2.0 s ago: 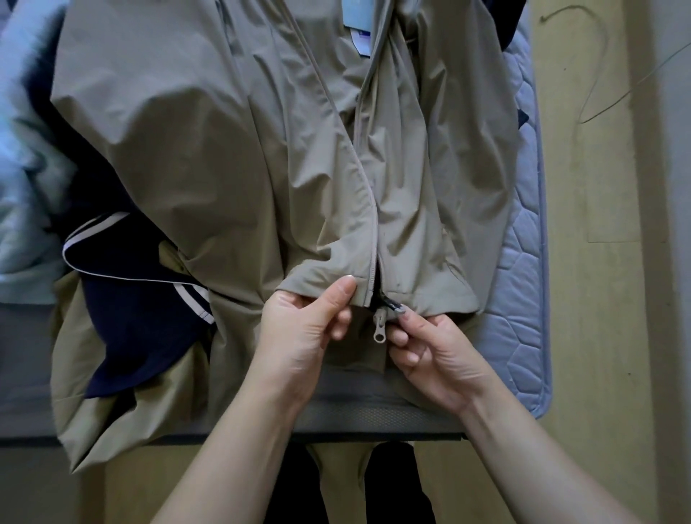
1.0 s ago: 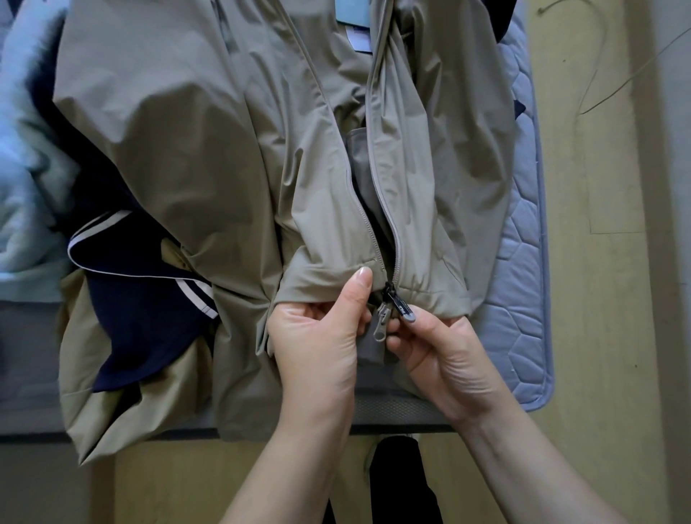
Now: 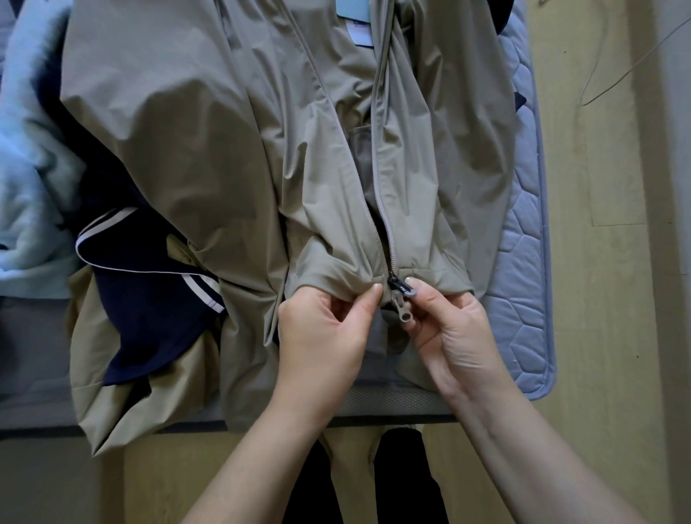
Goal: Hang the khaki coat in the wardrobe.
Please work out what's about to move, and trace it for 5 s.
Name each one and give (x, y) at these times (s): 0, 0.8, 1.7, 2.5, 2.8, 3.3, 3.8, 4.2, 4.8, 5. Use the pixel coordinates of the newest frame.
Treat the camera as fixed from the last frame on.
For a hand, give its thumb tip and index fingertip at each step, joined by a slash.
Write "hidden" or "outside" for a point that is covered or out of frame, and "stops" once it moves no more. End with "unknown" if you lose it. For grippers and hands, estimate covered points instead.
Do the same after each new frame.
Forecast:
khaki zip-up hooded coat: (318, 151) (317, 148) (276, 143) (291, 157) (282, 135) (289, 138) (285, 136) (289, 155) (289, 164) (294, 172)
left hand: (378, 279)/(375, 298) (352, 285)/(342, 306) (313, 294)/(313, 298) (318, 353)/(324, 394) (334, 289)/(286, 307) (335, 294)/(307, 315) (323, 312)/(293, 336) (316, 291)/(303, 307) (328, 249)/(317, 256) (318, 273)/(308, 284)
right hand: (407, 285)/(401, 280) (369, 322)/(371, 301) (347, 296)/(355, 299) (365, 218)/(371, 226) (364, 214)/(352, 203) (351, 184)/(351, 189) (334, 169)/(332, 175) (340, 186)/(338, 190) (336, 210)/(336, 214) (347, 193)/(345, 199)

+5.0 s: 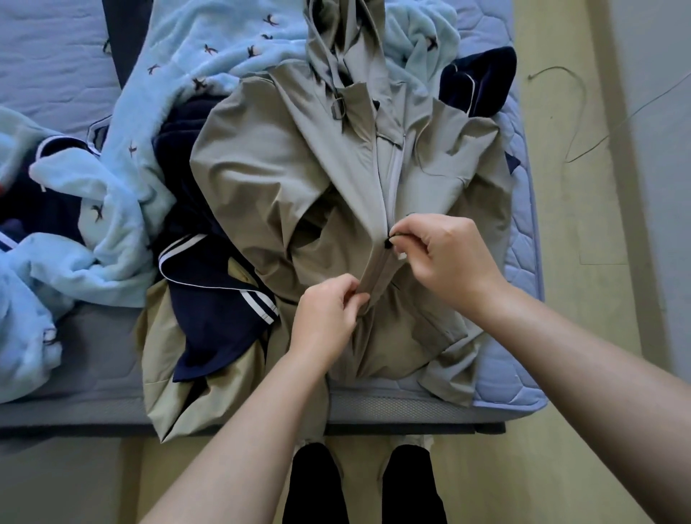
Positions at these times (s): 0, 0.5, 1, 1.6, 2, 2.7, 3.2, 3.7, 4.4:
khaki zip-up hooded coat: (356, 216) (355, 219) (373, 220) (385, 224) (365, 233) hidden hidden hidden hidden
left hand: (365, 291)/(358, 299) (369, 291)/(352, 304) (324, 225)/(341, 222) (362, 228)/(373, 210) (332, 217)/(341, 210) unknown
right hand: (398, 233)/(394, 237) (390, 230)/(387, 232) (405, 245)/(401, 244) (406, 264)/(401, 282) (384, 245)/(391, 253) unknown

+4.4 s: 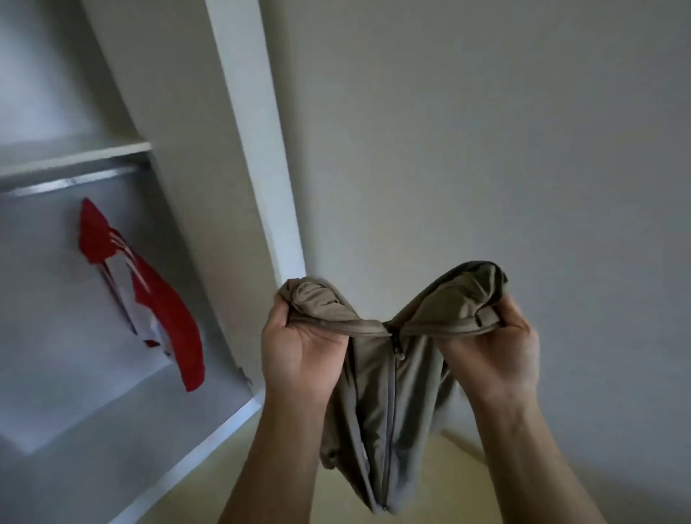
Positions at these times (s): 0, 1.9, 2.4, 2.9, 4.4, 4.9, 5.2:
khaki zip-up hooded coat: (389, 378) outside outside (61, 341) (20, 347) (33, 336) (47, 325)
white wire hanger: hidden outside outside (105, 292) (61, 293) (77, 296) (88, 289)
left hand: (297, 288)/(303, 296) outside unknown
right hand: (489, 284)/(486, 277) outside outside (84, 264)/(78, 272) (65, 277)/(69, 293) (83, 286)/(85, 298) (89, 279)/(97, 287)

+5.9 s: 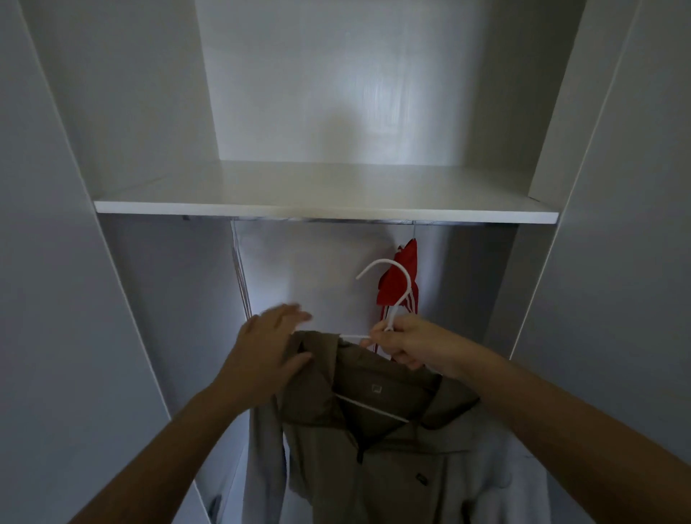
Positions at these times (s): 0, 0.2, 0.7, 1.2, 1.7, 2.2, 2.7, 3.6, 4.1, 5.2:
khaki zip-up hooded coat: (394, 465) (370, 418) (358, 339) (355, 323) (356, 344) (371, 331) (370, 334) (360, 340) (358, 331) (351, 327)
white wire hanger: (389, 335) (374, 323) (365, 267) (357, 243) (358, 253) stops
left hand: (311, 349)/(310, 327) (313, 326)/(316, 328) (324, 275)/(319, 283) (318, 252)/(316, 261) (318, 262)/(317, 270) (317, 267)/(319, 272) (342, 360)/(341, 355) (347, 365)/(344, 372) (362, 285)/(361, 285) (360, 271)/(361, 286)
right hand: (371, 332)/(362, 345) (370, 324)/(365, 337) (368, 265)/(366, 277) (360, 246)/(359, 251) (361, 295)/(359, 298) (351, 335)/(352, 340) (354, 347)/(350, 352) (354, 294)/(347, 299) (391, 304)/(392, 305) (366, 290)/(366, 298)

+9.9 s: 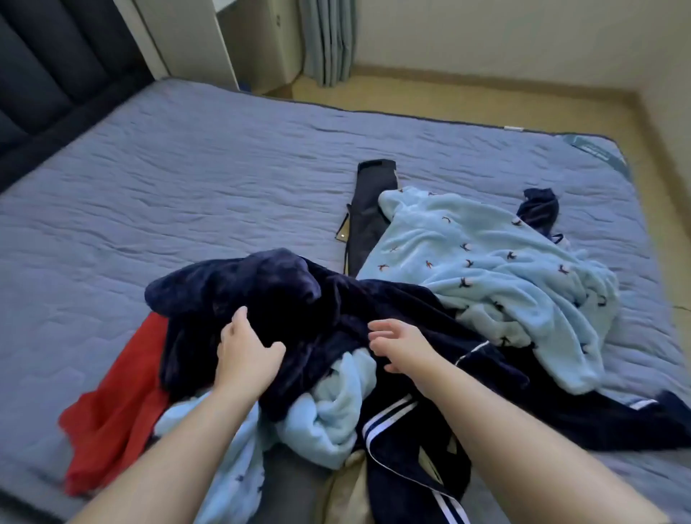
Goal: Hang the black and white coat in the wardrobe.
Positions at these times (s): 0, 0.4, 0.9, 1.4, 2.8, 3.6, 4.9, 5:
navy plush fleece garment: (281, 313) (308, 328) (279, 293) (268, 282) stops
navy track pants with white stripes: (410, 454) (410, 454) (404, 429) (423, 433) (277, 322) (234, 299) stops
black and white coat: (615, 421) (615, 421) (615, 421) (615, 421) (408, 339) (415, 351) hidden hidden
left hand: (277, 343)/(242, 308) (414, 373)/(421, 314) (290, 326)/(292, 317) (402, 436)/(408, 393) (278, 315)/(281, 283) (407, 422)/(397, 377) unknown
right hand: (372, 344)/(364, 326) (486, 396)/(525, 354) (442, 349)/(448, 332) (503, 379)/(501, 368) (406, 352)/(402, 352) (435, 394)/(447, 398) unknown

